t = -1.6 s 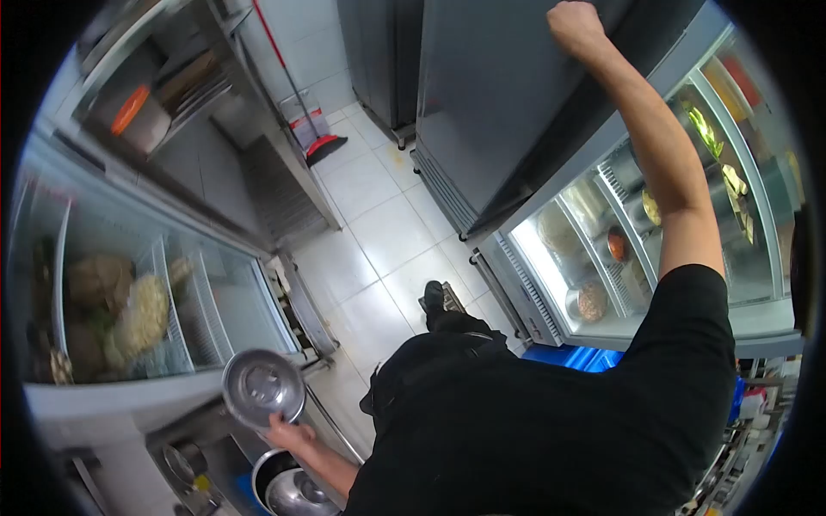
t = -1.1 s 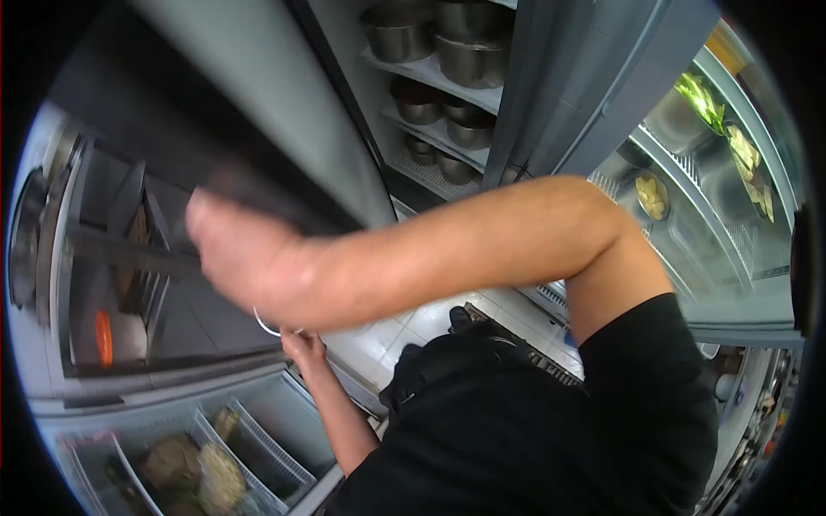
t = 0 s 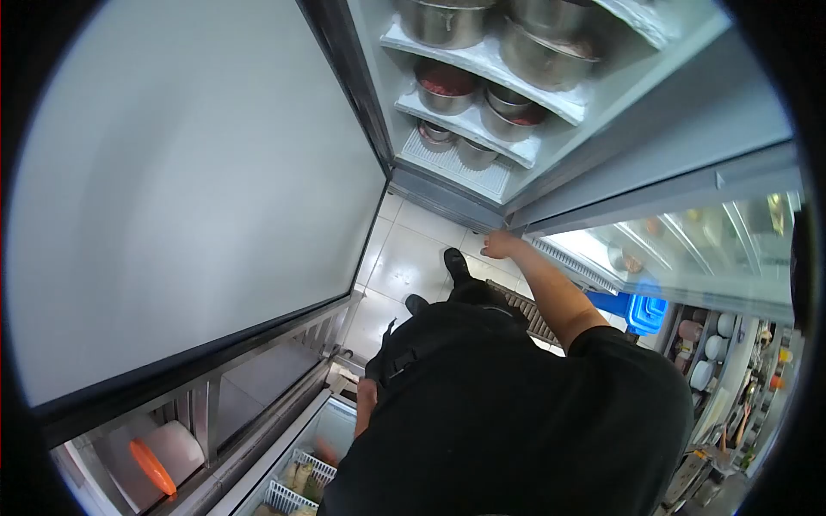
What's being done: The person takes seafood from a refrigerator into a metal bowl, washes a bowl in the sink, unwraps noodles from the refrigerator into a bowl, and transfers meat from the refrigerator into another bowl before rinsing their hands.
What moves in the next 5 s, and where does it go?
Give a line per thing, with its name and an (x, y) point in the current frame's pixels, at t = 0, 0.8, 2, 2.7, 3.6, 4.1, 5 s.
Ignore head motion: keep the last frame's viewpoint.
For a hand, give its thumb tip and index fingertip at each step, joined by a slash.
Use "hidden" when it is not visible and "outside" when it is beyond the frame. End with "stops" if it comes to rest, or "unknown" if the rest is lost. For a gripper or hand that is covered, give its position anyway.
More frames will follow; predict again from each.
steel mixing bowl: hidden (395, 361) (442, 218) (455, 224) stops
steel pot of seafood: (476, 154) (474, 153) (484, 186) (470, 183) stops
left hand: (373, 384)/(367, 374) (386, 369)/(380, 358) (428, 221)/(419, 215) (443, 233)/(437, 227) (441, 230)/(441, 230) (442, 230)/(443, 230) (438, 225)/(445, 227)
right hand: (481, 252)/(486, 243) (487, 142)/(481, 145) (483, 202)/(477, 201) (467, 149)/(473, 136) (479, 141)/(486, 124) (460, 138)/(464, 123) (455, 229)/(456, 217)

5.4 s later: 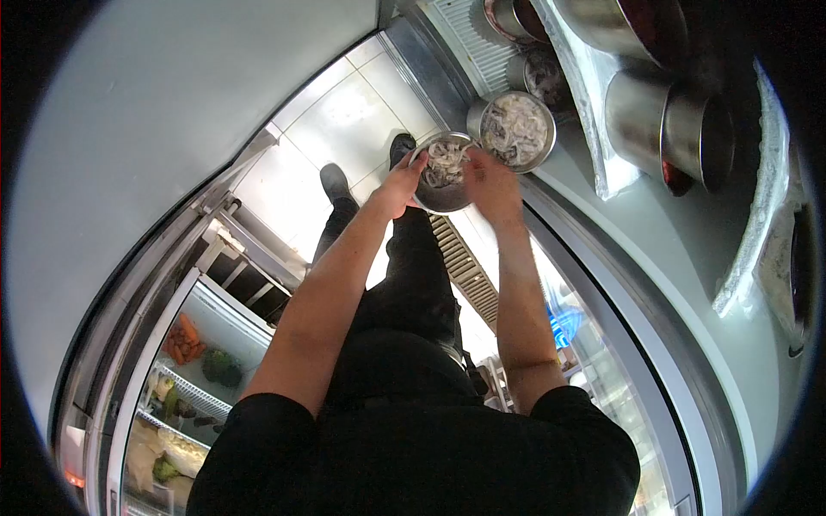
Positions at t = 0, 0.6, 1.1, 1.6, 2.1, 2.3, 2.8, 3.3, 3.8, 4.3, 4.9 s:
right hand: (461, 169)/(471, 160) (468, 167)/(475, 167) (528, 64)/(548, 41) (562, 79)/(576, 76) (552, 119)/(549, 116) (532, 167)/(534, 158) (457, 193)/(460, 177) (485, 188)/(487, 178) (575, 86)/(585, 80) (468, 181)/(467, 164) (535, 117)/(533, 109)

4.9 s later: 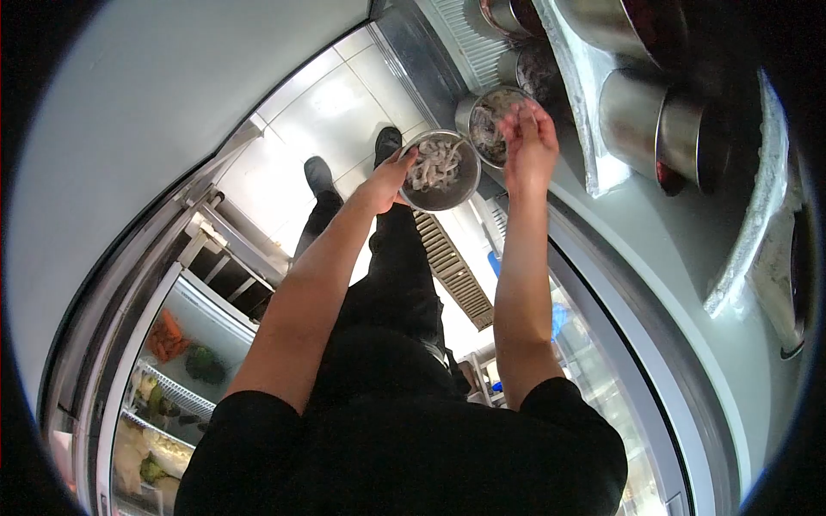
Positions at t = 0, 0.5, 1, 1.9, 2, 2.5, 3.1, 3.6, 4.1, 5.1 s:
steel mixing bowl: (440, 170) (437, 170) (441, 167) (439, 171) (439, 170) (431, 158) (369, 153) (361, 158) (340, 225) (331, 402)
steel pot of seafood: (494, 125) (494, 125) (494, 125) (494, 125) (494, 125) (504, 126) (534, 97) (533, 77) (537, 114) hidden
raw seafood pieces: (435, 165) (434, 164) (438, 158) (435, 164) (435, 164) (428, 151) (370, 145) (361, 148) (339, 212) (330, 394)
left hand: (418, 148)/(418, 151) (415, 148)/(419, 151) (416, 149)/(421, 150) (414, 149)/(418, 152) (415, 148)/(419, 151) (404, 140)/(414, 145) (330, 136)/(350, 143) (313, 144)/(334, 146) (289, 207)/(312, 197) (341, 423)/(340, 401)
right hand: (528, 112)/(526, 105) (461, 176)/(462, 169) (414, 184)/(421, 180) (538, 92)/(562, 89) (526, 128)/(539, 124) (494, 156)/(495, 156) (538, 134)/(539, 137) (575, 112)/(565, 107) (382, 145)/(384, 127) (377, 320)/(365, 315)

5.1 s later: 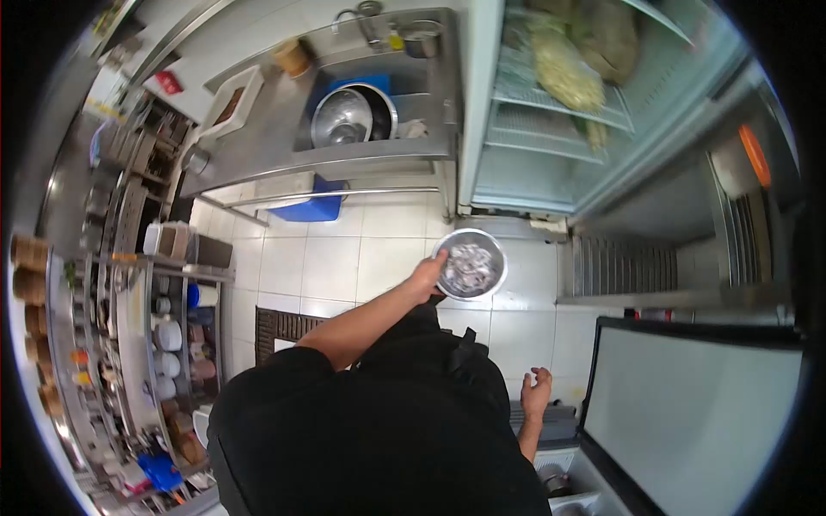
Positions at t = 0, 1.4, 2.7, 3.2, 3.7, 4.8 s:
steel mixing bowl: (469, 264) (258, 157) stops
raw seafood pieces: (470, 266) (262, 158) stops
small steel bowl: hidden (334, 131) (335, 70) (363, 64) (341, 71) (276, 105)
second small steel bowl: hidden hidden (338, 62) (377, 38) hidden hidden
left hand: (444, 250)/(452, 262) (293, 282)/(296, 287) (336, 76)/(332, 75) (347, 64)/(351, 69) (328, 77)/(326, 76) (280, 99)/(292, 104)
right hand: (529, 377)/(535, 372) (339, 122)/(340, 116) (344, 54)/(354, 55) (389, 35)/(386, 24) (343, 42)/(345, 57) (368, 47)/(373, 51)

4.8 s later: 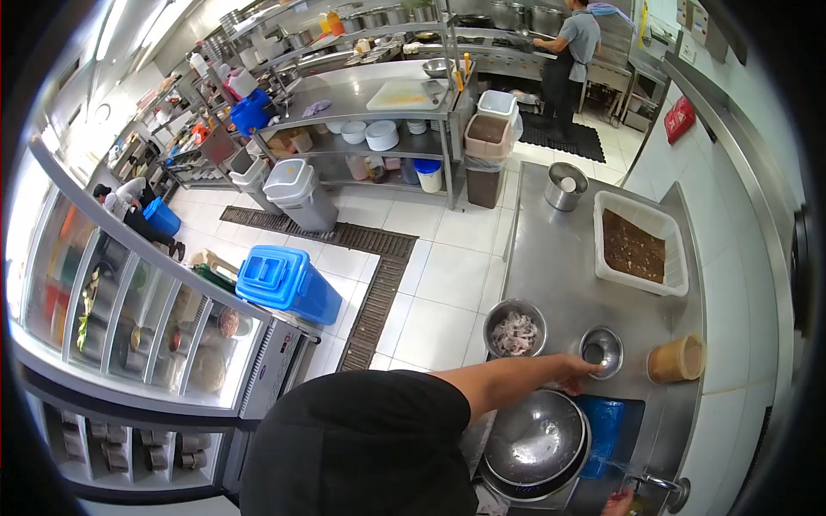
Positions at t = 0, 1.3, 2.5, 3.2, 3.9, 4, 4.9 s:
left hand: (600, 368)/(584, 386) (425, 345)/(425, 344) (364, 279)/(376, 274) (432, 230)/(434, 227) (427, 253)/(436, 253) (442, 253)/(448, 254) (493, 191)/(489, 192)
right hand: (632, 481)/(629, 480) outside (331, 470)/(340, 483) (364, 394)/(367, 403) (455, 371)/(480, 392) (457, 374)/(480, 395) (567, 365)/(582, 377)

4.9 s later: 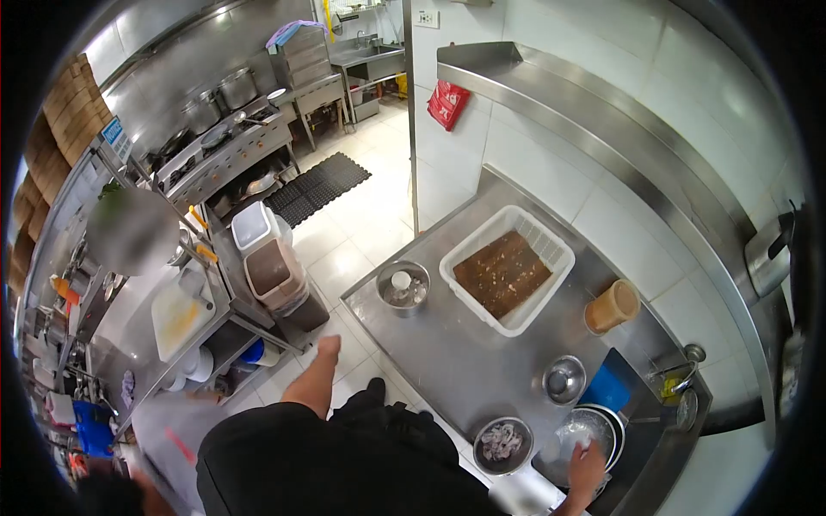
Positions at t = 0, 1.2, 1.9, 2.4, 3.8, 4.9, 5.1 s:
left hand: (339, 343)/(337, 346) (389, 48)/(392, 48) (406, 32)/(416, 32) (412, 26)/(421, 26) (419, 27)/(428, 29) (404, 45)/(411, 45) (402, 45)/(406, 44)
right hand: (577, 447)/(591, 438) (488, 99)/(509, 83) (494, 99)/(506, 81) (512, 117)/(523, 91) (513, 120)/(526, 92) (531, 117)/(541, 95) (529, 116)/(540, 93)

